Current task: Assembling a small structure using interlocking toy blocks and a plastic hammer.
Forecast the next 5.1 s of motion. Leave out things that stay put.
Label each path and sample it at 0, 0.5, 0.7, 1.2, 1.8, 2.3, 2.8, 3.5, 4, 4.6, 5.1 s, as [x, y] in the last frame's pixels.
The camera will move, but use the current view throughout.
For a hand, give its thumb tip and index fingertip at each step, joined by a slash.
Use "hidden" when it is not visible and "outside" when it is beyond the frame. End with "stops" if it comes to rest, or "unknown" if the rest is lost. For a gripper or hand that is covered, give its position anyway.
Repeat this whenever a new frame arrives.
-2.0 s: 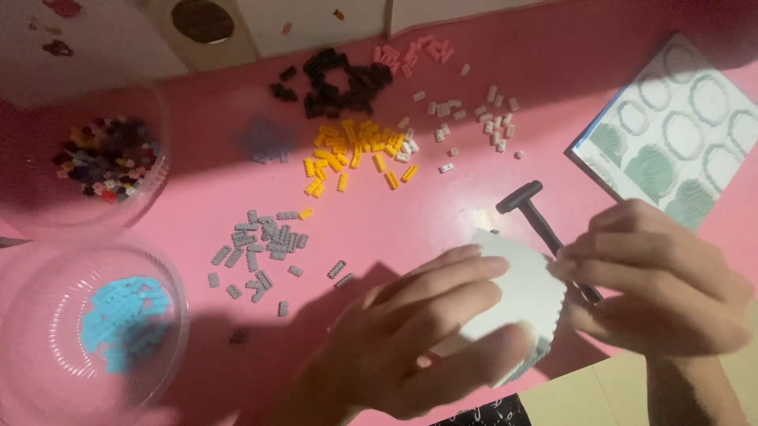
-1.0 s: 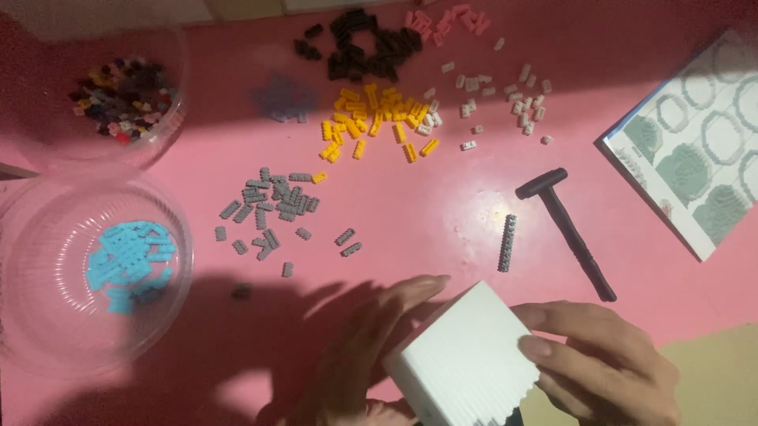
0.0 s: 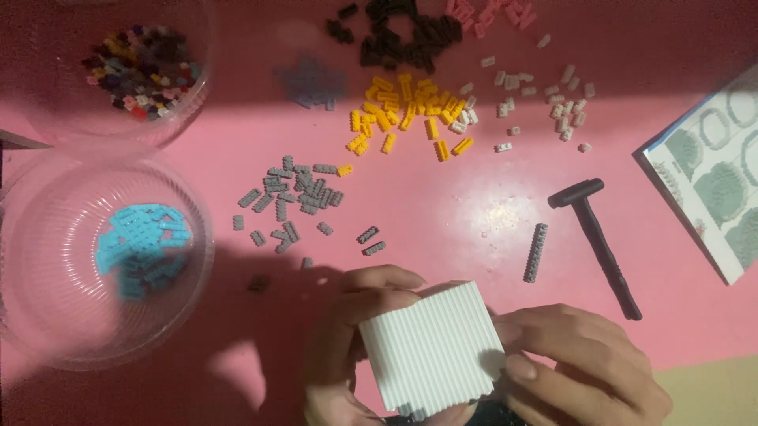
white toy block house: [434, 350] [441, 353] [441, 350] [433, 330] [436, 325] [435, 314] [415, 309] [402, 303] [402, 294] stops
white and gray block wall section: hidden hidden hidden hidden hidden hidden hidden hidden hidden [506, 358] [493, 396]
left hand: [470, 390]/[404, 301] [427, 379]/[405, 331] [408, 365]/[404, 345] [444, 370]/[394, 317] [493, 353]/[395, 303] [452, 381]/[431, 257] [406, 343]/[399, 258] [372, 330]/[369, 268] [385, 332]/[367, 258] [537, 396]/[448, 276] [539, 387]/[504, 342]
right hand: [487, 379]/[510, 357] [503, 372]/[539, 357] [497, 378]/[517, 360] [513, 356]/[498, 339] [501, 353]/[487, 339] [480, 366]/[484, 331] [429, 357]/[441, 321] [400, 374]/[396, 326] [479, 358]/[497, 329] [608, 350]/[569, 373] [566, 363]/[524, 343]

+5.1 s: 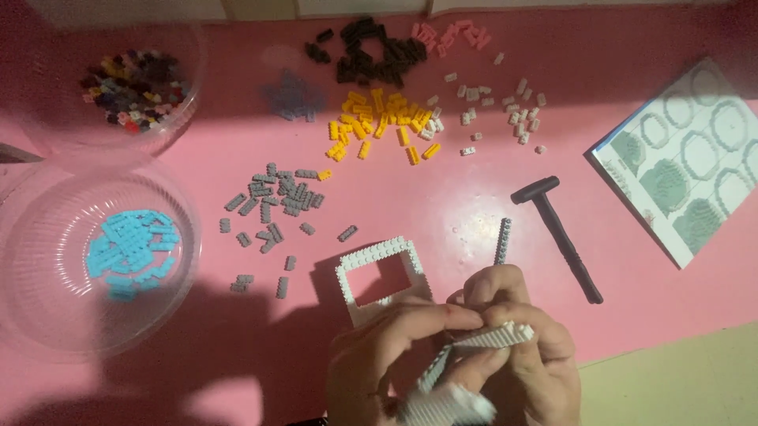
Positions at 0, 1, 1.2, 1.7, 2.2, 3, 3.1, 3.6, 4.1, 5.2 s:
white toy block house: [383, 282] [383, 282] [383, 282] [383, 282] [383, 282] [383, 282] [383, 282] [386, 280] [386, 290] [391, 266]
white and gray block wall section: [462, 369] [451, 380] [451, 392] [398, 392] [387, 395] [408, 291] [398, 283] hidden hidden hidden
left hand: [498, 352]/[465, 312] [449, 389]/[460, 355] [459, 401]/[455, 368] [444, 391]/[435, 355] [423, 366]/[408, 331] [407, 378]/[369, 315] [408, 375]/[364, 311] [395, 323]/[349, 235] [399, 343]/[365, 251] [391, 286]/[374, 235]
right hand: [528, 338]/[491, 324] [482, 394]/[497, 366] [472, 403]/[485, 378] [475, 290]/[479, 283] [455, 376]/[452, 333] [419, 331]/[409, 234] [416, 322]/[388, 235] [417, 315]/[378, 215] [420, 318]/[394, 237] [430, 278]/[398, 215]

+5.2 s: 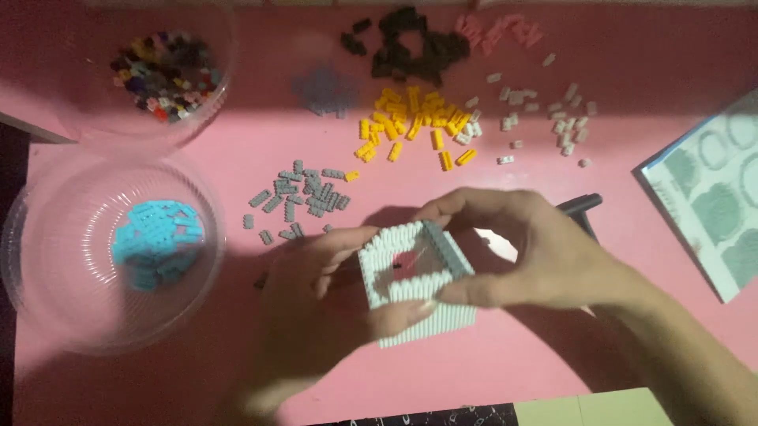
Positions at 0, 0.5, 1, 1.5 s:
white toy block house: [417, 282] [454, 276] [481, 339] [452, 303]
left hand: [417, 307]/[401, 248] [403, 324]/[382, 229] [438, 368]/[421, 277] [459, 337]/[429, 271]
right hand: [458, 300]/[428, 228] [488, 335]/[495, 235] [535, 368]/[519, 341] [481, 344]/[506, 291]

